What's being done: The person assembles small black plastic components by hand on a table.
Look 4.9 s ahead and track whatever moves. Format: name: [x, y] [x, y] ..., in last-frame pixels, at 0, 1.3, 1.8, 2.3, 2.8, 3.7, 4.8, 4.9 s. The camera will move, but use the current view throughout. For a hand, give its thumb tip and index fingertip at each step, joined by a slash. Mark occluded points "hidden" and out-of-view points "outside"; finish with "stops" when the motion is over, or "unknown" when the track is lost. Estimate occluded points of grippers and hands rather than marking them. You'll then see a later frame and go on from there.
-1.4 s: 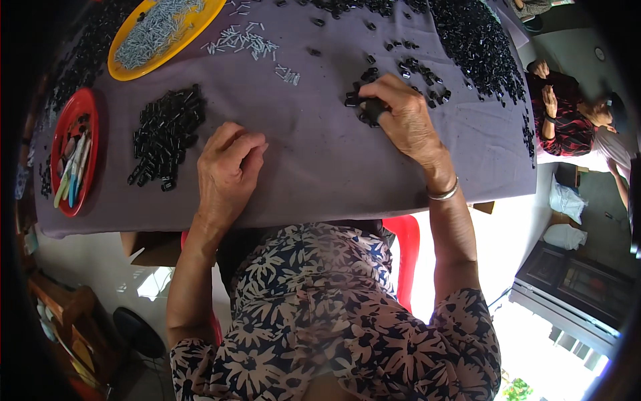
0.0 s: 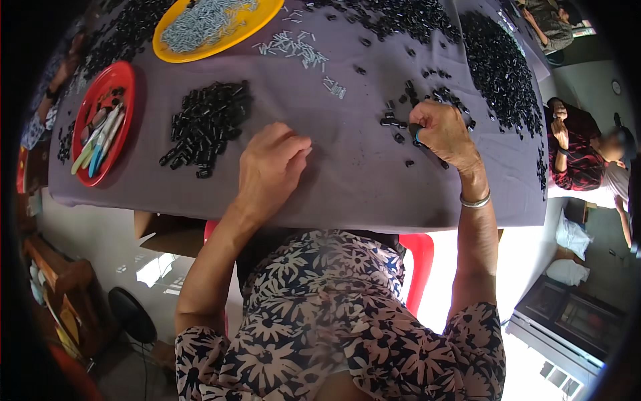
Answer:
small black plastic piece: hidden hidden hidden hidden hidden hidden [338, 92] [327, 117]
left hand: [301, 150]/[305, 141] [296, 142]/[297, 132] [299, 141]/[297, 134] [298, 140]/[295, 135] [295, 138]/[295, 135] [293, 143]/[294, 134] [294, 142]/[296, 133] [297, 139]/[297, 130]
right hand: [424, 128]/[418, 121] [336, 95]/[329, 90] [319, 128]/[309, 123] [314, 129]/[305, 122] [312, 130]/[302, 124] [407, 61]/[390, 47] [349, 94]/[339, 87] [336, 116]/[326, 109]

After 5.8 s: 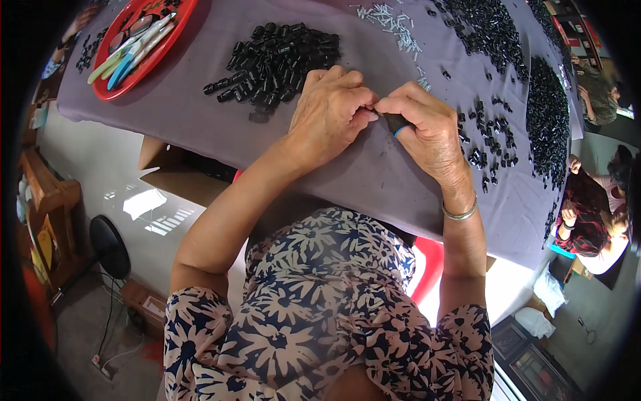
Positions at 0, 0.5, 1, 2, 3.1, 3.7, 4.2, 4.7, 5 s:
small black plastic piece: hidden hidden hidden hidden [383, 131] hidden hidden [372, 115] [371, 113]
left hand: [368, 114]/[368, 110] [365, 116]/[366, 109] [361, 120]/[380, 91] [346, 97]/[353, 86] [377, 139]/[389, 106] [368, 123]/[377, 112] [364, 123]/[383, 104] [364, 120]/[379, 70] [363, 120]/[378, 70]
right hand: [406, 121]/[381, 103] [402, 118]/[381, 105] [387, 123]/[371, 108] [430, 144]/[425, 121] [388, 134]/[388, 129] [432, 73]/[426, 65] [418, 59]/[416, 59] [392, 121]/[380, 110] [385, 116]/[379, 105]

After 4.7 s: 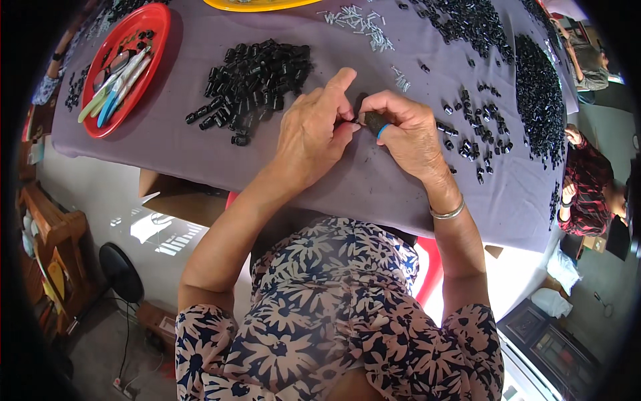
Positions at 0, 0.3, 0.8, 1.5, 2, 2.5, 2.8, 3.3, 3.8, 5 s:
small black plastic piece: hidden hidden hidden hidden hidden hidden [407, 104] [363, 115] [353, 119] hidden
left hand: [348, 126]/[354, 74] [347, 127]/[353, 74] [339, 126]/[349, 76] [345, 126]/[356, 86] [341, 126]/[353, 88] [344, 125]/[354, 90] [348, 122]/[358, 88] [348, 123]/[357, 85] [347, 122]/[359, 86] [334, 129]/[350, 85]
right hand: [377, 123]/[362, 114] [368, 119]/[360, 110] [368, 129]/[356, 112] [438, 75]/[427, 62] [469, 100]/[461, 90] [454, 115]/[447, 101] [420, 115]/[409, 100] [375, 117]/[366, 105] [378, 127]/[360, 113] [367, 124]/[347, 113]

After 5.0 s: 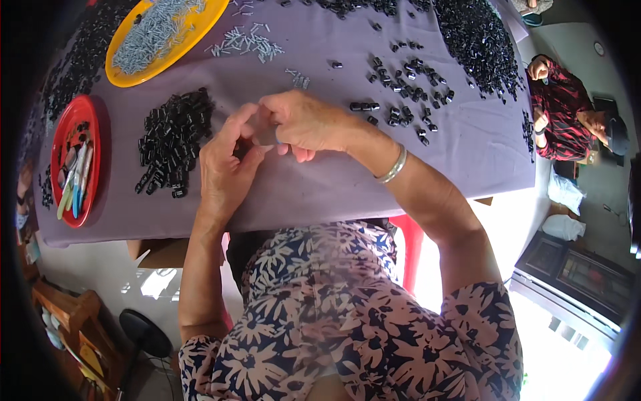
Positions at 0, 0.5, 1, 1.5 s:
left hand: [259, 151]/[254, 108] [263, 142]/[270, 110] [269, 144]/[270, 111] [265, 147]/[265, 126]
right hand: [283, 136]/[264, 133] [271, 134]/[263, 133] [264, 138]/[262, 138] [303, 129]/[280, 120]

